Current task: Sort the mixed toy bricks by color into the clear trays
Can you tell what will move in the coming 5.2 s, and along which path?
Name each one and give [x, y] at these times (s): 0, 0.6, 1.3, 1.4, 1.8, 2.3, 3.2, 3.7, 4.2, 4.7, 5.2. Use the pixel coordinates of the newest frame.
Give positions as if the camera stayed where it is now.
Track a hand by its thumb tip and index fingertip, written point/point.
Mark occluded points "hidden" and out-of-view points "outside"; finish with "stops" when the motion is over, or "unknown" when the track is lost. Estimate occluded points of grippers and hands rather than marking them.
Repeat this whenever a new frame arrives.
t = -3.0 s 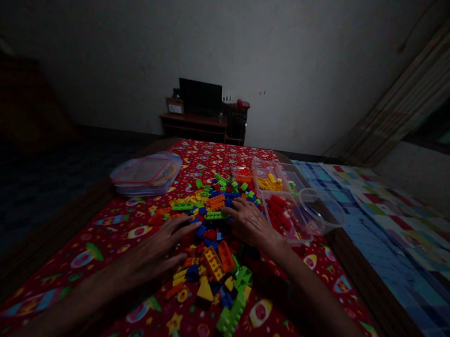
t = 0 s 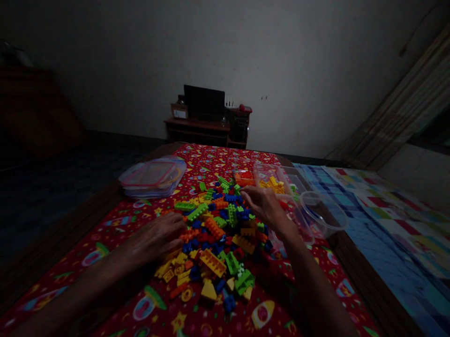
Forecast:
orange brick: [219, 204] [223, 203] [241, 181] hidden hidden hidden hidden hidden hidden hidden hidden
long orange brick: [213, 227] [213, 227] [220, 217] [219, 210] [221, 203] [240, 192] hidden hidden hidden hidden hidden
orange studded brick: hidden hidden hidden hidden hidden [222, 206] [217, 206] [217, 204] [221, 198] [238, 191] [248, 172]
right hand: [243, 196]/[238, 200] [235, 211]/[229, 203] [243, 183]/[242, 183] [236, 196]/[232, 194] [230, 209]/[232, 211] [245, 194]/[253, 205] [227, 209]/[221, 206] [227, 208]/[226, 207] [226, 202]/[228, 201] [240, 192]/[244, 192] [252, 168]/[250, 163]

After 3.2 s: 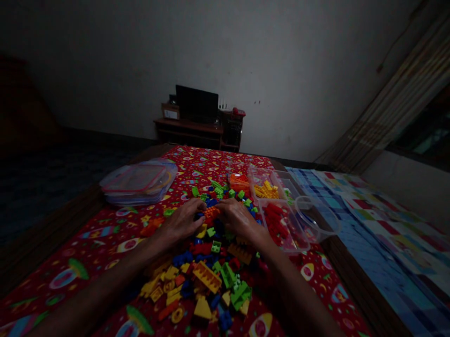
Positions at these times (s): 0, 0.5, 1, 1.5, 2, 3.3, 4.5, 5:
orange studded brick: [211, 213] [211, 211] [217, 204] [234, 197] [243, 176] hidden hidden hidden
left hand: [204, 217]/[205, 213] [209, 212]/[208, 208] [212, 205]/[210, 202] [215, 214]/[215, 214] [207, 211]/[212, 212] [200, 214]/[207, 211] [188, 205]/[191, 204] [204, 197]/[202, 190]
right hand: [222, 216]/[216, 213] [222, 215]/[221, 214] [221, 210]/[224, 208] [236, 198]/[240, 198] [248, 172]/[245, 168] [234, 234]/[218, 229] [297, 180]/[299, 183] [246, 195]/[243, 200]

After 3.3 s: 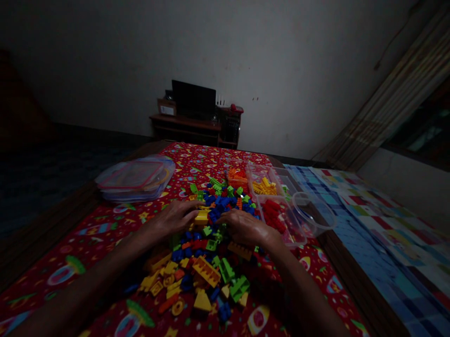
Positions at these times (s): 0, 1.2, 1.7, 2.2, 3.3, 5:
bunch of green bricks: hidden hidden [217, 186] [216, 186] [206, 196] hidden
left hand: [198, 211]/[205, 207] [186, 202]/[189, 201] [202, 194]/[200, 186] [194, 191]/[192, 192] [200, 194]/[205, 186] [188, 193]/[190, 189]
right hand: [232, 229]/[216, 225] [295, 177]/[296, 180] [244, 191]/[242, 197] [226, 187]/[224, 192] [209, 194]/[204, 189] [208, 173]/[210, 175]

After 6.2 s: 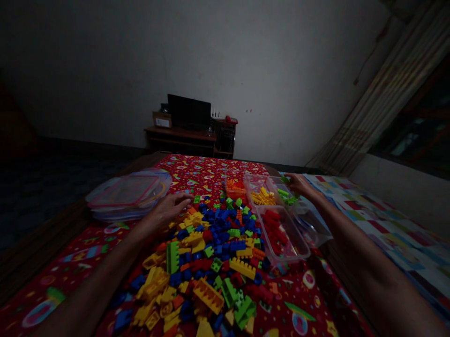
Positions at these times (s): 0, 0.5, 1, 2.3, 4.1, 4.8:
small green brick: [197, 199] [197, 199] [198, 199] [217, 198] hidden hidden
green brick: hidden hidden hidden hidden [204, 223] [210, 214]
left hand: [196, 202]/[194, 202] [195, 205]/[194, 205] [203, 201]/[202, 198] [196, 216]/[198, 215] [192, 211]/[194, 211] [207, 220]/[210, 222]
right hand: [287, 183]/[281, 179] [272, 187]/[263, 183] [242, 204]/[240, 203] [222, 201]/[220, 198] [217, 194]/[213, 198] [215, 222]/[209, 221]

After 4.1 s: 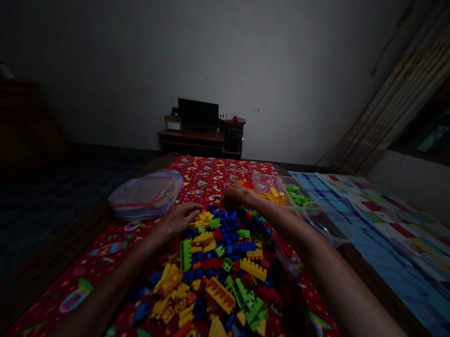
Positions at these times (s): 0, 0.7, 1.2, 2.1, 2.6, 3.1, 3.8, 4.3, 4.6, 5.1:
long green brick: [186, 255] [186, 255] [186, 255] [189, 248] [203, 233] [214, 234] [298, 187] hidden hidden hidden
green brick: [214, 223] [220, 214] [295, 187] hidden hidden hidden hidden hidden hidden hidden
left hand: [203, 211]/[205, 211] [218, 219]/[221, 221] [192, 243]/[198, 237] [192, 235]/[191, 239] [205, 222]/[202, 222] [208, 224]/[210, 225] [205, 211]/[206, 208] [200, 227]/[207, 225] [200, 230]/[204, 228] [198, 224]/[200, 219]
right hand: [227, 194]/[223, 198] [226, 222]/[220, 221] [295, 188]/[292, 187] [233, 243]/[227, 243] [222, 258]/[221, 254] [220, 243]/[219, 223] [298, 186]/[294, 185] [258, 195]/[254, 199] [246, 208]/[243, 212] [230, 231]/[223, 226]

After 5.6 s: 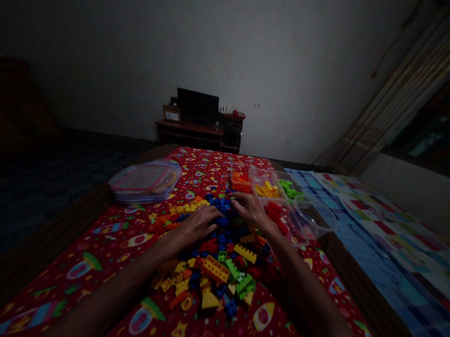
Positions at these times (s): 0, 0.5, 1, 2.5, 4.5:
long blue brick: [222, 221] [220, 213] [286, 183] hidden hidden
left hand: [216, 225]/[223, 218] [221, 222]/[221, 194] [213, 205]/[215, 192] [218, 225]/[224, 215] [199, 211]/[200, 204]
right hand: [232, 202]/[225, 197] [225, 218]/[218, 208] [291, 189]/[288, 183] [233, 218]/[227, 215] [268, 199]/[264, 201]

